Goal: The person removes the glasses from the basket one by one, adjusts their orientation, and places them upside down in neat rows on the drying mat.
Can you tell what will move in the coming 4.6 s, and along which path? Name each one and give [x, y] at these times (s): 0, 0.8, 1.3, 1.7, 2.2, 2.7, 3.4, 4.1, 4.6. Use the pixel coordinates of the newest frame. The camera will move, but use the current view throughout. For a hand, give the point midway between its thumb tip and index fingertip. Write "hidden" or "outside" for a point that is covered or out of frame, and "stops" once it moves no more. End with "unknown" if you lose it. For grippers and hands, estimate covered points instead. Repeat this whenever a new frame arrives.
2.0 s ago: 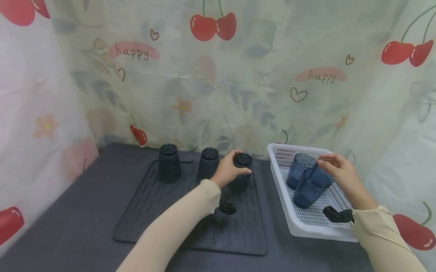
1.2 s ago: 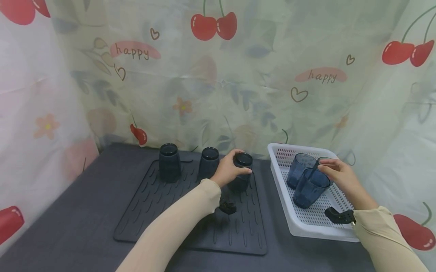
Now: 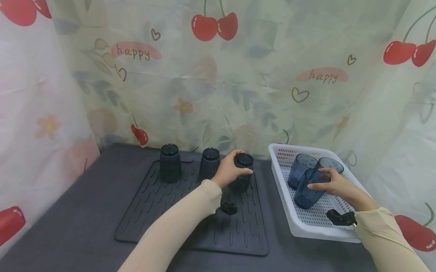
blue translucent drinking glass: [312, 189] [311, 189] [311, 197] [312, 197] [318, 187] [321, 176] [311, 167] [282, 174] [262, 183]
left hand: [248, 160] [248, 160] [248, 160] [248, 160] [248, 161] [248, 155] [239, 143] [229, 158] [235, 174]
right hand: [311, 176] [310, 180] [308, 185] [309, 183] [318, 173] [327, 162] [321, 159] [296, 169] [278, 179]

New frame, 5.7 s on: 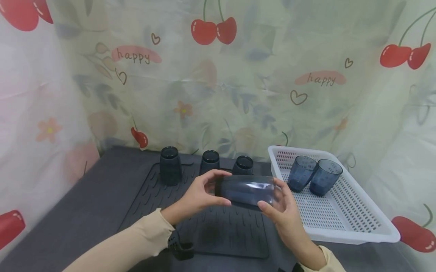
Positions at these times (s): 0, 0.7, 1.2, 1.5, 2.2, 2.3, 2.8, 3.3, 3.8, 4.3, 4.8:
blue translucent drinking glass: [245, 191] [236, 190] [212, 186] [199, 185] [166, 183] [162, 184] [157, 192] [159, 196] stops
left hand: [231, 186] [225, 172] [214, 165] [202, 166] [170, 163] [168, 164] [164, 173] [166, 178] stops
right hand: [262, 188] [245, 201] [242, 219] [244, 223] stops

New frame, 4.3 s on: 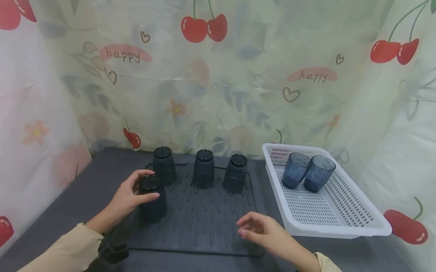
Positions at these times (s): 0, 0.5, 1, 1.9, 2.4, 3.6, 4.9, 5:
right hand: [239, 225] [239, 224] [239, 221] [284, 161] [316, 137] [321, 150] [318, 158] [318, 158]

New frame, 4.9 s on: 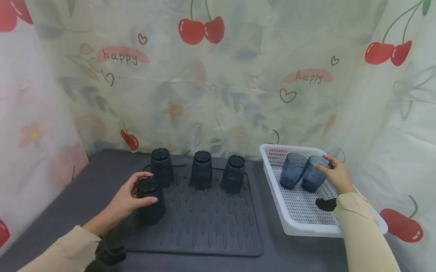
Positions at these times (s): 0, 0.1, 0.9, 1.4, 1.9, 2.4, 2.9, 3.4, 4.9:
right hand: [315, 158] [315, 158] [318, 159] [316, 161] [316, 163] [316, 163] [315, 165] [312, 171] [315, 164]

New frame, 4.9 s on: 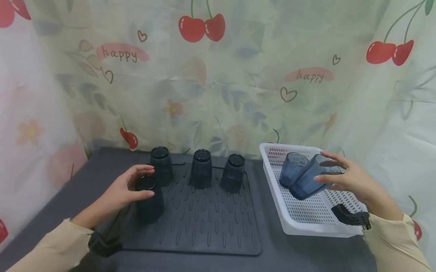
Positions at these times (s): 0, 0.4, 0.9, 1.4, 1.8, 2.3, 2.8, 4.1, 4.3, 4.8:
blue translucent drinking glass: [315, 178] [309, 170] [292, 164] [269, 165] [258, 170] [244, 178] [234, 185] [224, 186] [221, 188] [209, 193]
left hand: [157, 178] [153, 165] [159, 153] [180, 158] [198, 167] [211, 175] [219, 185] [208, 180] [207, 177] [207, 175]
right hand: [315, 164] [314, 158] [302, 157] [282, 160] [270, 163] [257, 170] [246, 176] [236, 185] [232, 190] [228, 203]

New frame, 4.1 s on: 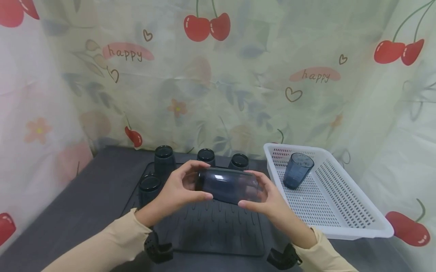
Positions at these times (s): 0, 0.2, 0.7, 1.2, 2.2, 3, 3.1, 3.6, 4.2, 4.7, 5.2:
blue translucent drinking glass: [228, 186] [225, 187] [213, 193] [209, 192] [201, 189] [201, 196] [202, 197] [200, 200] stops
left hand: [212, 179] [211, 176] [211, 174] [212, 173] [207, 171] [207, 180] [207, 182] [206, 185] stops
right hand: [240, 185] [235, 190] [231, 203] [234, 212] [235, 222] stops

